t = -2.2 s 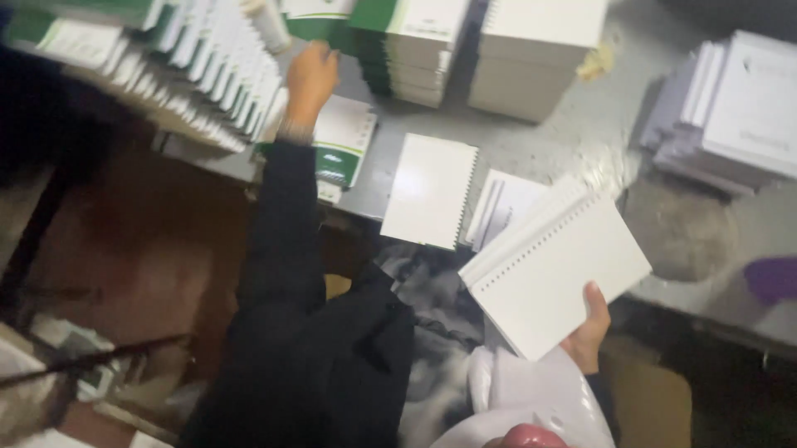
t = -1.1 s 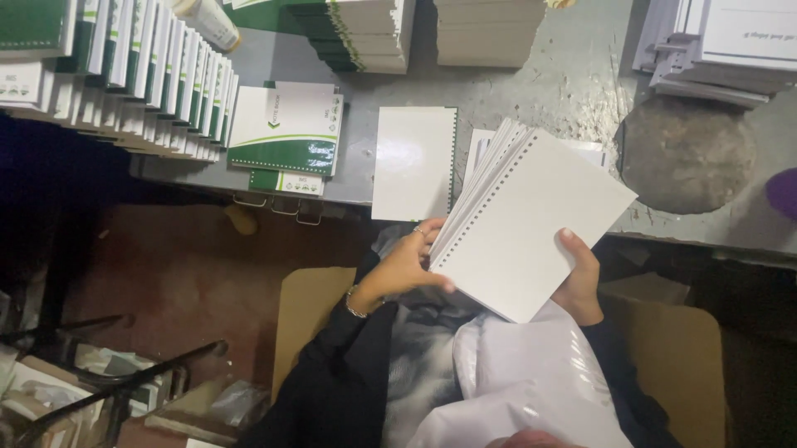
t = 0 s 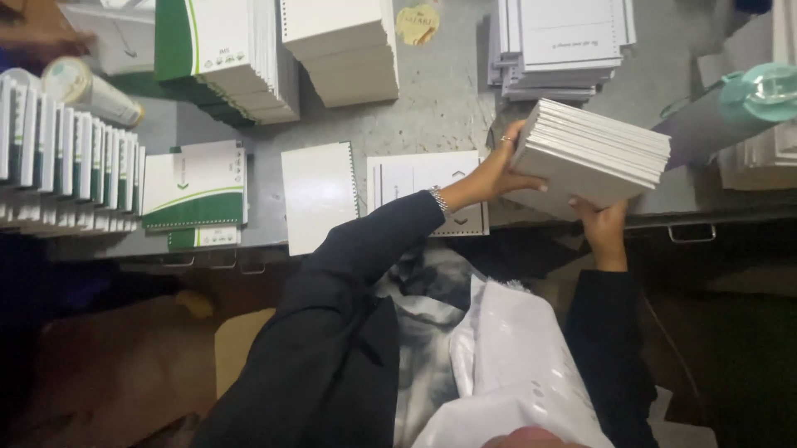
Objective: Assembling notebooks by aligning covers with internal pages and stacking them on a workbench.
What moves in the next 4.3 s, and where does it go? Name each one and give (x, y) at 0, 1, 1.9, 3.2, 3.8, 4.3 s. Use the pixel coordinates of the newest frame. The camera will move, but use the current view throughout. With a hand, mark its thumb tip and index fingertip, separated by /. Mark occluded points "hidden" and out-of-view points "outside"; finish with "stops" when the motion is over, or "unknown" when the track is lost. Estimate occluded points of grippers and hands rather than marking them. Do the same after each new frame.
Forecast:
stack of white punched covers: (590, 156) outside outside outside outside (308, 1)
left hand: (547, 190)/(534, 119) (300, 66)/(276, 37) (280, 48)/(260, 20) (280, 37)/outside (276, 34)/outside (302, 211)/(308, 192)
right hand: (577, 196)/(600, 169) (421, 46)/outside outside outside outside (481, 160)/(501, 126)

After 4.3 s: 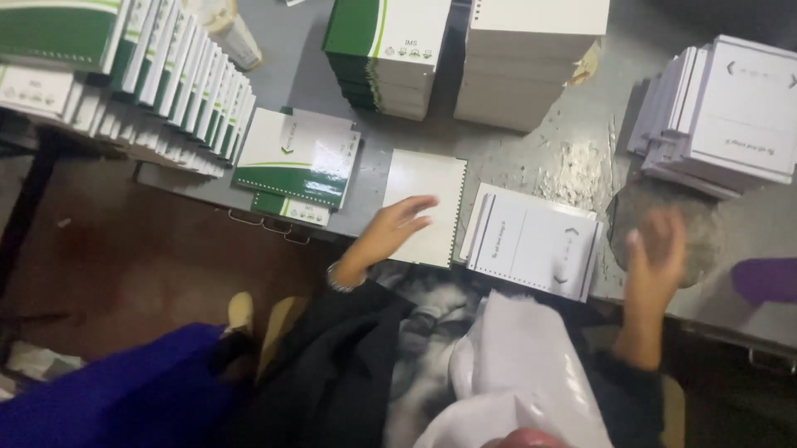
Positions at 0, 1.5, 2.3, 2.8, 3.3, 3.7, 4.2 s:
block of printed inner pages: (534, 244) (532, 260) (559, 245) (550, 246) (547, 250) (551, 239) (547, 245)
left hand: (429, 220)/(436, 200) (480, 279)/(484, 292) (479, 241)/(476, 234) (485, 228)/(490, 221) (485, 233)/(492, 223) stops
right hand: (635, 236)/(674, 211) (607, 290)/(577, 290) (594, 281)/(605, 269) (596, 268)/(597, 257) (588, 271)/(594, 260) stops

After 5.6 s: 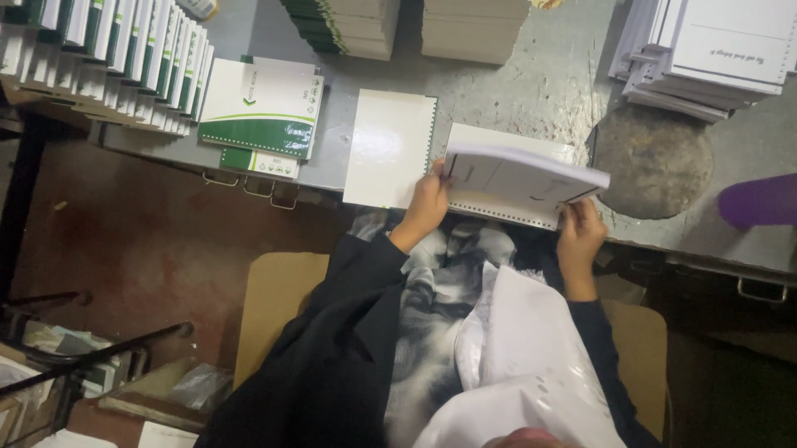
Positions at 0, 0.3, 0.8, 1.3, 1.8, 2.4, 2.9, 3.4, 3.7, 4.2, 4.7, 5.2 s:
block of printed inner pages: (523, 178) (515, 176) (510, 172) stops
left hand: (453, 176)/(455, 161) (459, 178)/(453, 153) (456, 179)/(450, 154) (445, 163)/(446, 154) (443, 164)/(445, 155) (442, 164)/(443, 158) (443, 167)/(443, 161) (453, 212)/(437, 180) (449, 207)/(439, 181) stops
right hand: (570, 209)/(572, 191) (559, 212)/(572, 194) (557, 207)/(563, 186) (565, 198)/(566, 187) (564, 198)/(565, 186) (566, 194)/(569, 185) (566, 197)/(568, 186) (543, 229)/(565, 201) (543, 227)/(563, 202) (546, 227)/(565, 206) (550, 225)/(560, 214) (551, 222)/(560, 215)

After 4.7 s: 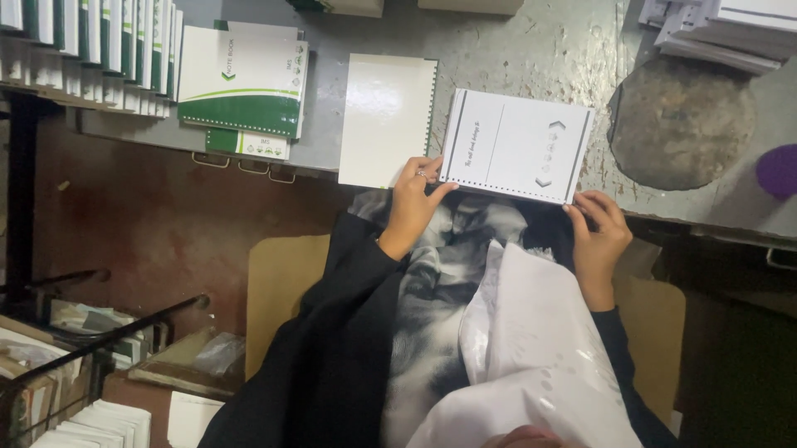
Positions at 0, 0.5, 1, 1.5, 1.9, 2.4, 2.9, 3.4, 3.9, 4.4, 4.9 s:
block of printed inner pages: (517, 146) (518, 144) (519, 145) (524, 152) (533, 159) (534, 158) (533, 160) (533, 160) (538, 151) (520, 152) (524, 150)
left hand: (455, 186)/(440, 158) (456, 186)/(441, 159) (455, 185)/(442, 160) (477, 135)/(477, 115) (574, 110)/(560, 117) (569, 115)/(569, 110) (565, 108)/(560, 110) (563, 110)/(557, 113) (474, 125)/(473, 88) (450, 192)/(441, 164) (451, 187)/(448, 169)
right hand: (565, 204)/(577, 193) (567, 202)/(577, 195) (567, 203)/(577, 191) (547, 207)/(578, 180) (531, 208)/(621, 181) (533, 203)/(619, 178) (543, 205)/(626, 179) (545, 205)/(624, 180) (547, 205)/(623, 177) (545, 205)/(612, 177) (548, 202)/(614, 177)

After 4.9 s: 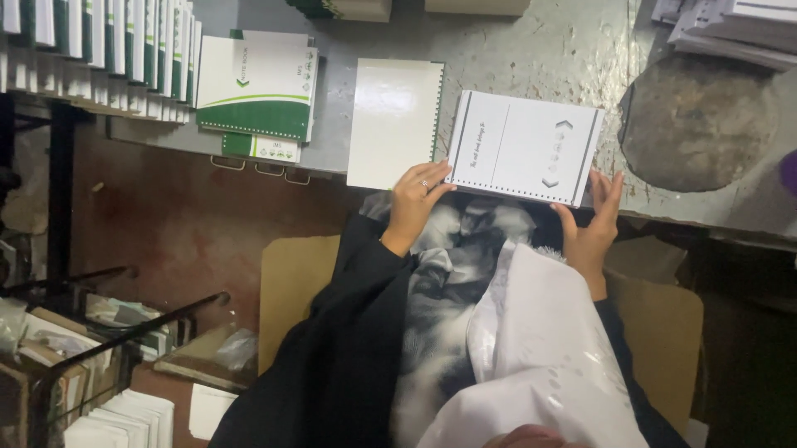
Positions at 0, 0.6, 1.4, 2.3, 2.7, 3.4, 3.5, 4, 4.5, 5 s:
block of printed inner pages: (523, 147) (524, 144) (523, 145) (508, 155) (508, 155) (508, 155) (508, 155) hidden hidden hidden
green and white notebook front cover: (395, 124) (395, 124) (395, 124) (395, 124) (359, 122) (494, 193) (501, 196) (529, 137) (523, 143) (518, 147)
left hand: (456, 185)/(452, 167) (455, 184)/(453, 170) (454, 183)/(450, 168) (443, 201)/(427, 157) (333, 181)/(333, 164) (417, 200)/(414, 186) (419, 199)/(416, 184) (455, 184)/(433, 152) (460, 179)/(441, 153) (452, 176)/(439, 153)
right hand: (555, 201)/(623, 174) (556, 202)/(623, 173) (556, 203)/(622, 173) (545, 208)/(627, 184) (516, 218)/(510, 206) (548, 223)/(561, 201) (564, 216)/(575, 195) (573, 187)/(602, 171) (564, 181)/(591, 167) (561, 185)/(589, 170)

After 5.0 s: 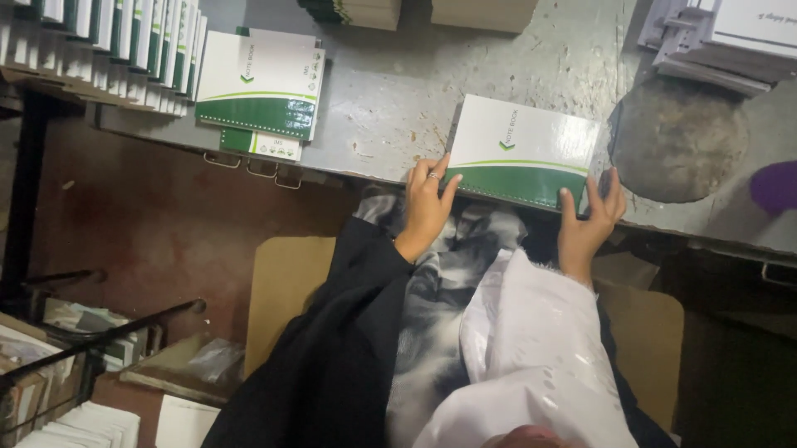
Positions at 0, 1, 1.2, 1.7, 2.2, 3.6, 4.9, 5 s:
green and white notebook front cover: (521, 154) (521, 163) (513, 183) (510, 188) (515, 178) (508, 167) (408, 216) (387, 216)
left hand: (459, 178)/(447, 155) (452, 180)/(448, 170) (443, 203)/(438, 194) (460, 199)/(458, 198) (441, 181)/(437, 161) (447, 166)/(437, 145) (347, 209)/(354, 178) (330, 211)/(337, 183)
right hand: (561, 191)/(588, 177) (581, 201)/(581, 191) (571, 220)/(576, 208) (560, 222)/(575, 217) (559, 197)/(576, 176) (556, 185)/(574, 179) (429, 197)/(412, 177) (404, 205)/(387, 184)

